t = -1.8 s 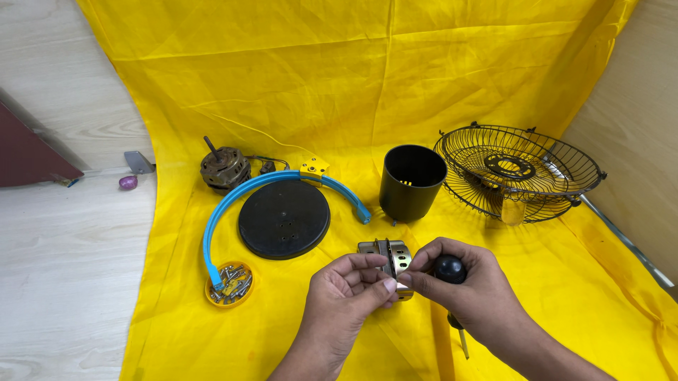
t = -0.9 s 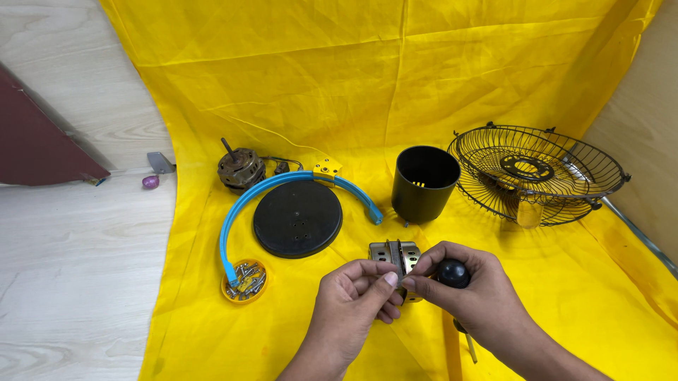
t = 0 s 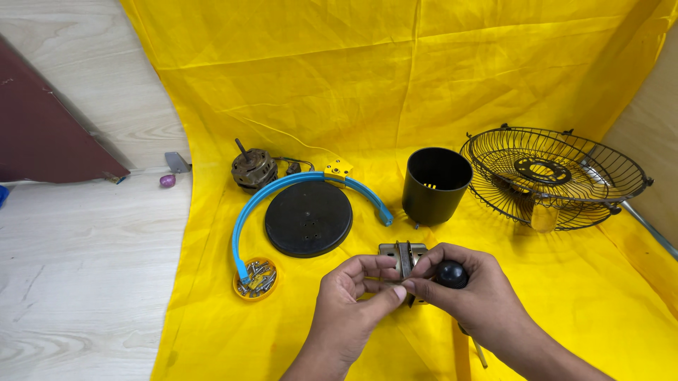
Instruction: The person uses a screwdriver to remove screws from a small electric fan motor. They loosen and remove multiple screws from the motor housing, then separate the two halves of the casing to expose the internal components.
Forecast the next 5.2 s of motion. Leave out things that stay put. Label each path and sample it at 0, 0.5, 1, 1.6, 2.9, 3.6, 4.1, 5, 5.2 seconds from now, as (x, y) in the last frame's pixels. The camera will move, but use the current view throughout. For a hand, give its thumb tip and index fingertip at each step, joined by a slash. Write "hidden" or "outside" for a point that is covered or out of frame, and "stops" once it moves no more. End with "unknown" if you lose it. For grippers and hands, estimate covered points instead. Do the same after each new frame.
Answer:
black-handled screwdriver: (459, 300) (452, 299) (403, 280) (379, 281) (522, 278) (510, 289) (514, 306) (514, 293) (507, 280)
silver fan motor: (404, 266) (404, 266) (404, 266) (404, 266) (399, 285) (396, 304) (394, 326) (390, 295) (389, 282)
small metal screw: (402, 284) (392, 285) (348, 281) (252, 275) hidden hidden hidden hidden hidden
left hand: (400, 288)/(396, 268) (392, 291)/(390, 267) (344, 281)/(339, 266) (254, 280)/(250, 272) (421, 283)/(399, 279) (422, 338)/(388, 273) (419, 380)/(396, 289) (418, 325)/(383, 271) (414, 314)/(381, 255)
right hand: (409, 286)/(417, 282) (403, 286)/(412, 282) (356, 285)/(364, 276) (340, 292)/(349, 283) (589, 260)/(583, 278) (571, 276)/(564, 293) (576, 287)/(572, 307) (578, 280)/(572, 297) (573, 269)/(569, 287)

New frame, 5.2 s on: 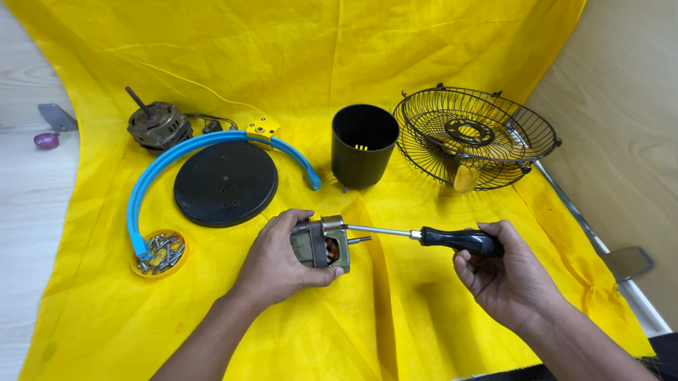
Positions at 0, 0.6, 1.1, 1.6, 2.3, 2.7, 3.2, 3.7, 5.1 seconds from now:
black-handled screwdriver: (429, 236) (420, 236) (417, 238) (417, 242) (416, 235) (416, 240) (420, 234) (414, 232) (412, 229)
left hand: (336, 275)/(306, 217) (331, 269)/(325, 216) (331, 263)/(319, 214) (332, 262)/(323, 218) (327, 264)/(322, 222) (327, 265)/(320, 224) (330, 263)/(323, 218) (313, 206)/(318, 211) (313, 205)/(319, 217)
right hand: (486, 223)/(481, 239) (474, 227)/(466, 239) (469, 233)/(457, 242) (469, 240)/(452, 247) (457, 230)/(456, 250) (442, 259)/(436, 246) (463, 232)/(457, 223) (470, 217)/(464, 235) (473, 204)/(448, 221)

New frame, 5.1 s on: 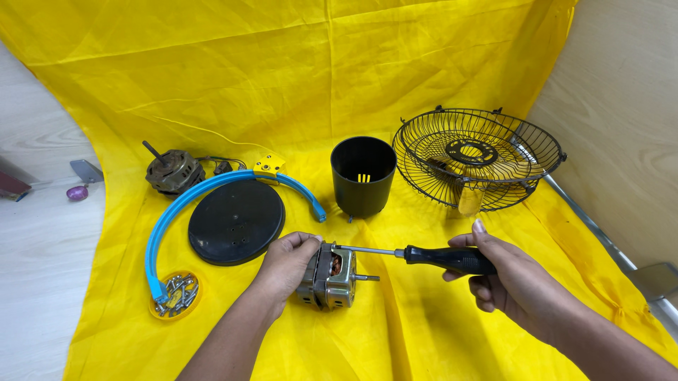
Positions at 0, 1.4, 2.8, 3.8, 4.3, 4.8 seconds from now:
right hand: (477, 227)/(455, 244) (479, 229)/(453, 242) (484, 219)/(461, 222) (462, 251)/(461, 217) (475, 215)/(459, 234) (475, 248)/(470, 223)

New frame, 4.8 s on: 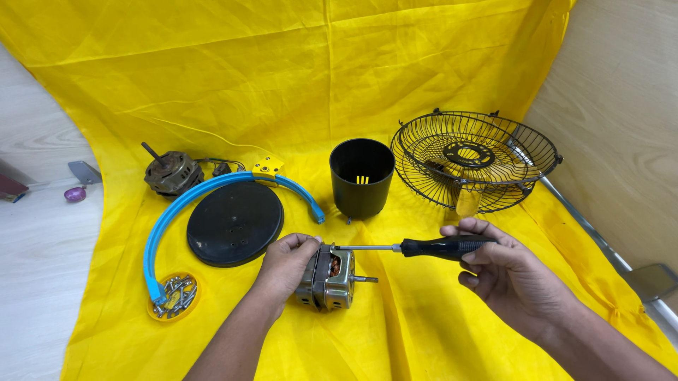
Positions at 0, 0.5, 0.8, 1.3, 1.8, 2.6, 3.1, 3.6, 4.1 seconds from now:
right hand: (473, 251)/(467, 227) (465, 240)/(462, 226) (468, 230)/(461, 227) (457, 244)/(458, 227) (469, 228)/(459, 238) (466, 223)/(448, 237) (469, 231)/(455, 226) (458, 252)/(458, 222) (463, 237)/(454, 238)

